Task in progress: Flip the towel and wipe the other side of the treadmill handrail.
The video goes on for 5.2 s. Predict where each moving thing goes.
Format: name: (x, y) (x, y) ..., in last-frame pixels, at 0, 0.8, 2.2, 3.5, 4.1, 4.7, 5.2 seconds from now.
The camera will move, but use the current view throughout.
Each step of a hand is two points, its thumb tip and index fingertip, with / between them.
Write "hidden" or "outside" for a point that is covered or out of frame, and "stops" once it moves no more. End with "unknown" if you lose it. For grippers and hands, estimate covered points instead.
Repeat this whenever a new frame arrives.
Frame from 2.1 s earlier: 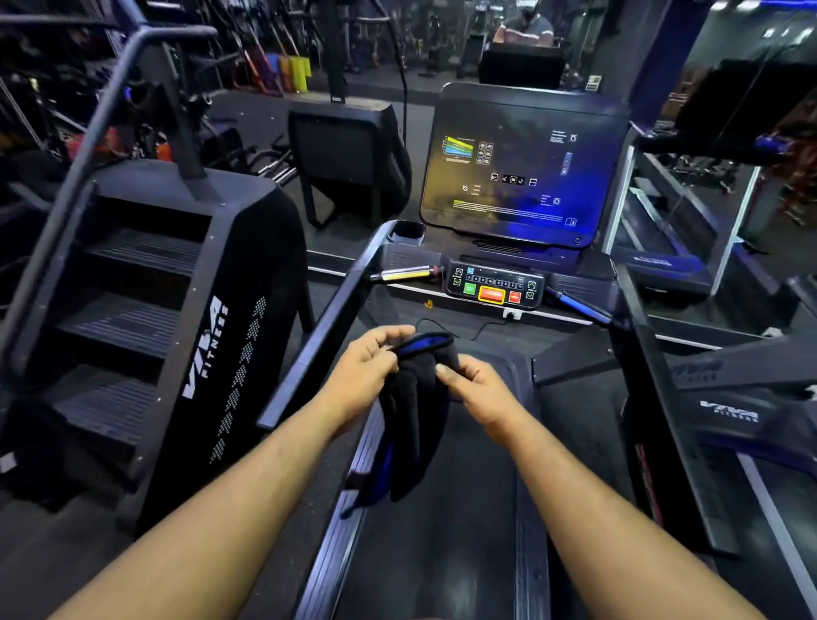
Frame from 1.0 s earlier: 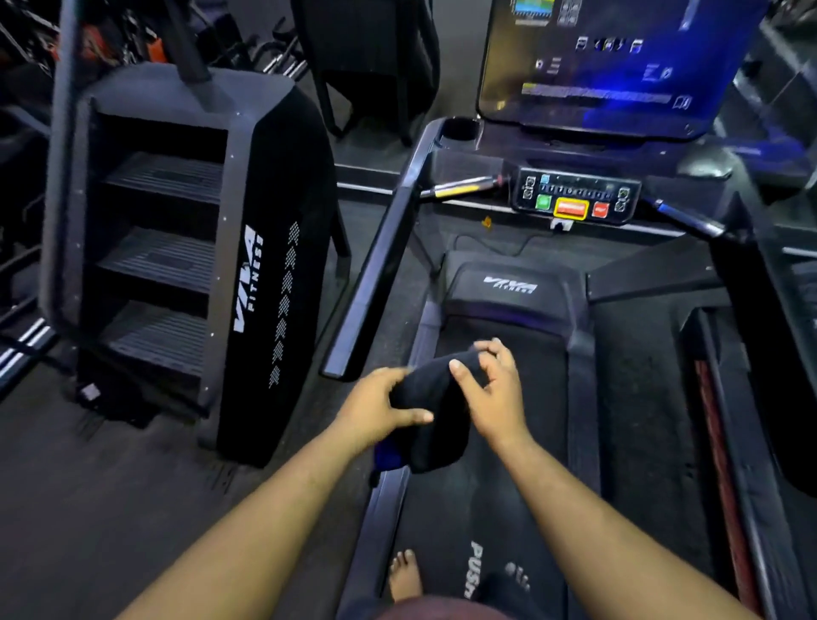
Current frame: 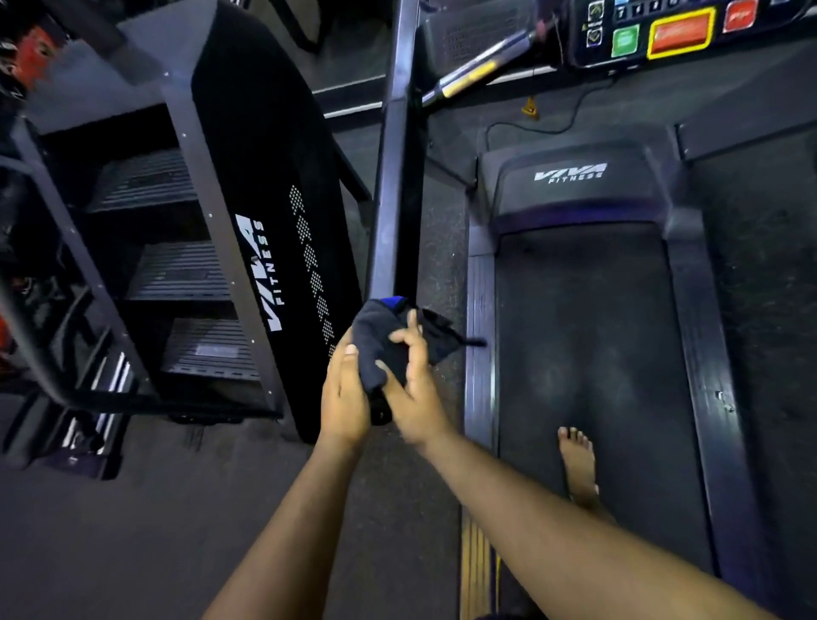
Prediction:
dark gray and blue towel: (396, 340) (385, 275) (412, 179) (408, 225) (382, 378) (480, 259) (517, 153)
left hand: (346, 344)/(354, 322) (351, 299)/(340, 279) (388, 222)/(373, 196) (371, 242)/(353, 219) (366, 398)/(347, 364) (456, 249)/(459, 232) (502, 125)/(488, 123)
right hand: (377, 348)/(393, 312) (369, 253)/(382, 219) (414, 161)/(419, 158) (413, 214)/(422, 209) (379, 391)/(378, 354) (494, 233)/(510, 186) (533, 118)/(549, 83)

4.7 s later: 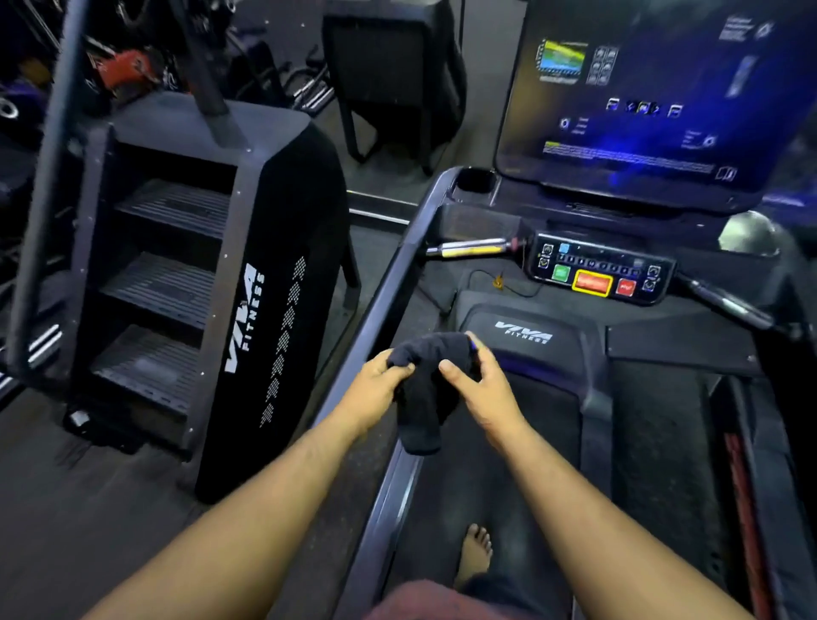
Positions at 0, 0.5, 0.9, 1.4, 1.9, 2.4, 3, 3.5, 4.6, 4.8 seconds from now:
dark gray and blue towel: (425, 381) (471, 320) (470, 255) (451, 265) (451, 262) (465, 255) (527, 245) (703, 276) (713, 304) (729, 306)
left hand: (411, 368)/(417, 358) (467, 300)/(459, 294) (459, 243)/(453, 232) (426, 241)/(427, 226) (429, 239)/(426, 222) (441, 233)/(433, 224) (532, 230)/(533, 226) (707, 256)/(707, 237) (685, 262)/(699, 248) (685, 263)/(702, 251)
right hand: (438, 368)/(460, 339) (487, 303)/(502, 287) (484, 237)/(500, 224) (430, 260)/(443, 245) (440, 264)/(457, 247) (460, 275)/(470, 245) (538, 243)/(559, 217) (725, 270)/(750, 266) (706, 278)/(712, 286) (741, 289)/(756, 295)

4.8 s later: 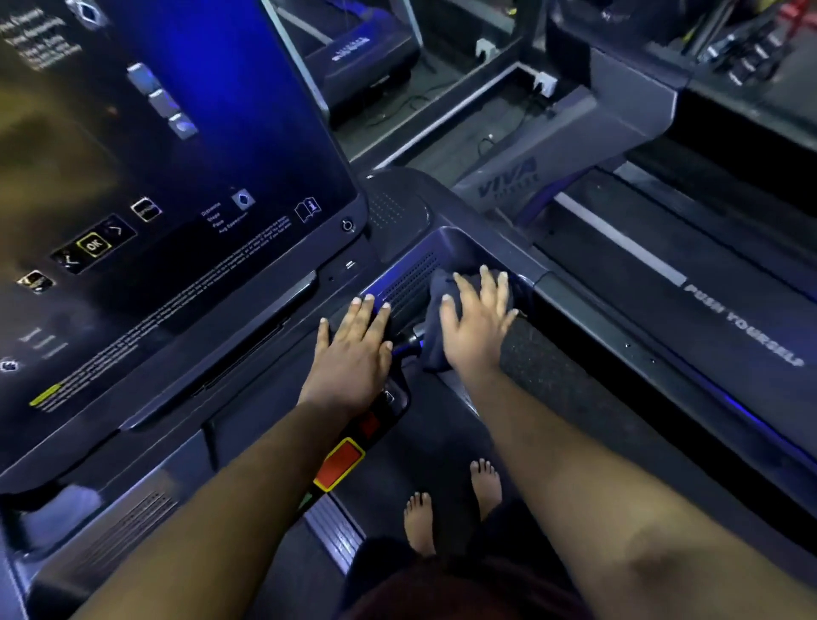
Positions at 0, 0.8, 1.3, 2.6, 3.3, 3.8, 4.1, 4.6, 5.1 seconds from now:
dark gray and blue towel: (453, 320) (468, 350) (617, 317) (546, 289) (568, 311) (667, 406) (803, 508) (802, 508) (767, 477)
left hand: (384, 341)/(381, 302) (398, 348)/(382, 306) (541, 371)/(525, 313) (499, 308)/(472, 245) (513, 331)/(510, 266) (612, 414)/(611, 335) (673, 486)/(684, 404) (670, 478)/(688, 403) (621, 440)/(629, 367)
right hand: (446, 300)/(457, 280) (464, 356)/(475, 320) (615, 346)/(625, 308) (540, 309)/(535, 265) (546, 318)/(547, 268) (647, 402)/(642, 345) (786, 518)/(778, 452) (779, 508)/(775, 445) (732, 485)/(705, 434)

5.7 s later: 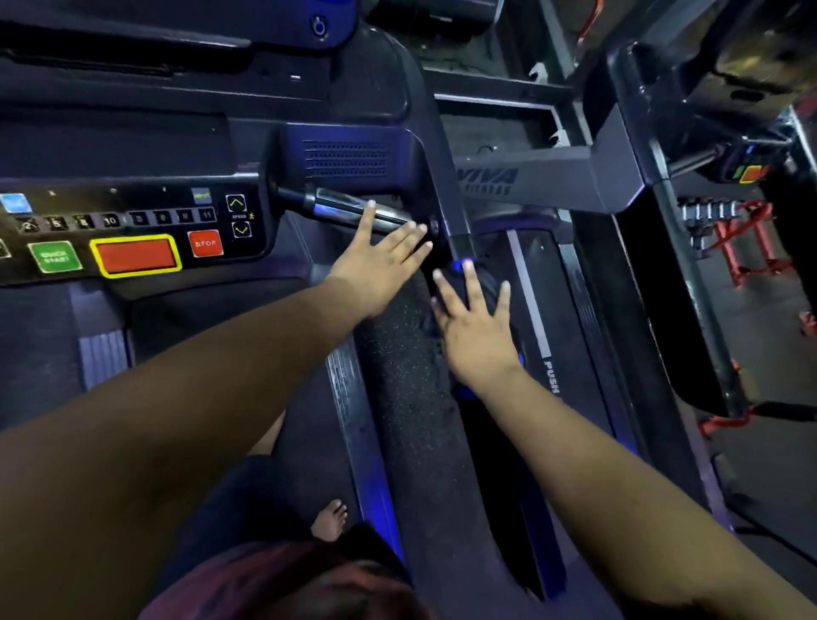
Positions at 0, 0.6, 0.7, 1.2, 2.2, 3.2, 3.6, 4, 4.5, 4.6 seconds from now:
dark gray and blue towel: (475, 320) (462, 304) (471, 344) (481, 391) (475, 355) (506, 476) (525, 512) (523, 520) (533, 548) (531, 553)
left hand: (391, 278)/(429, 239) (376, 262)/(413, 230) (375, 263)/(415, 227) (389, 285)/(441, 245) (397, 281)/(449, 244) (445, 430)/(501, 393) (448, 485)/(502, 442) (459, 491)/(510, 442) (484, 533)/(515, 469) (499, 548)/(516, 482)
right hand: (448, 326)/(437, 292) (440, 352)/(436, 318) (453, 390)/(446, 357) (461, 420)/(455, 387) (452, 370)/(456, 319) (489, 540)/(490, 483) (504, 521)/(537, 466) (506, 519)/(542, 468) (519, 535)/(551, 483) (523, 554)/(553, 501)

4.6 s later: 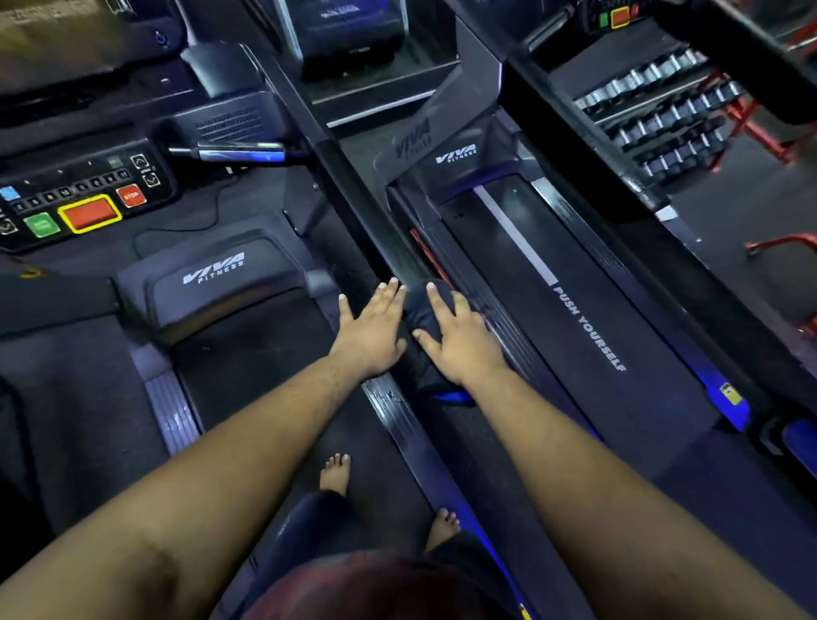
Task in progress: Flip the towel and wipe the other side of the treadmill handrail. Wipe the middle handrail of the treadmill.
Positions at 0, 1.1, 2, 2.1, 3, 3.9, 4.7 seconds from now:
dark gray and blue towel: (431, 339) (370, 234) (489, 389) (491, 394) (496, 379) (572, 406) (478, 338)
left hand: (402, 342)/(401, 289) (351, 253)/(329, 229) (464, 379)/(456, 374) (459, 381)/(462, 371) (492, 363)/(488, 365) (555, 405)/(544, 408) (455, 317)/(437, 308)
right hand: (422, 341)/(436, 292) (356, 234)/(352, 192) (475, 400)/(492, 321) (486, 392)/(522, 314) (510, 337)/(516, 329) (570, 374)/(571, 363) (479, 340)/(458, 304)

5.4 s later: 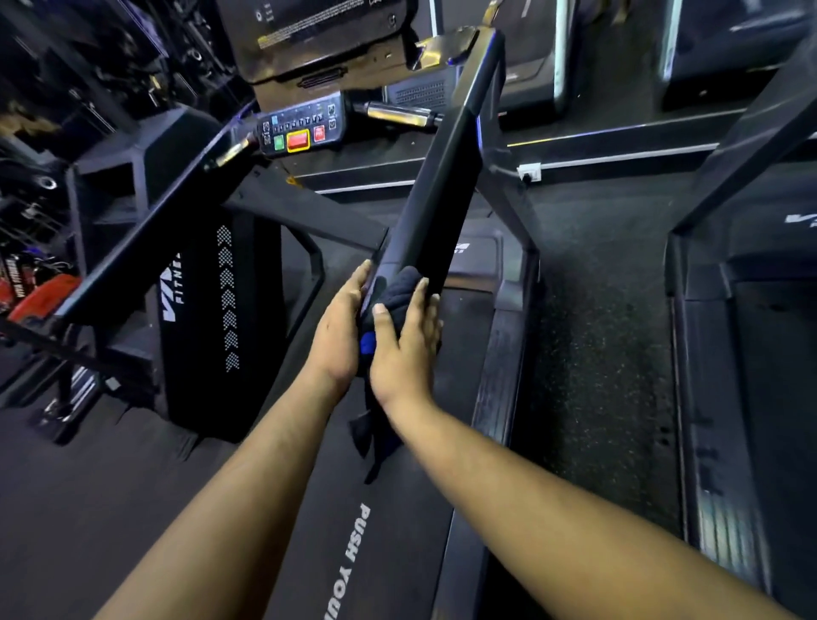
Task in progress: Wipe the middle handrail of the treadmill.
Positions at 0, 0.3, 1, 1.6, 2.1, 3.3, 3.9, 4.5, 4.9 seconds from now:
dark gray and blue towel: (393, 332) (400, 288) (401, 320) (404, 271) (421, 227) (433, 235) (437, 246) (434, 207) (429, 240)
left hand: (365, 289)/(372, 268) (360, 286)/(362, 260) (368, 291)/(373, 262) (365, 284)/(362, 253) (377, 286)/(365, 260) (414, 245)/(387, 219) (421, 240)/(397, 217) (422, 240)/(386, 212) (411, 238)/(377, 211)
right hand: (378, 300)/(422, 271) (379, 282)/(414, 243) (387, 318)/(415, 277) (390, 257)/(399, 216) (409, 218)/(421, 184) (407, 247)/(429, 204) (424, 251)/(446, 231) (418, 175)/(421, 154) (413, 206)/(410, 175)

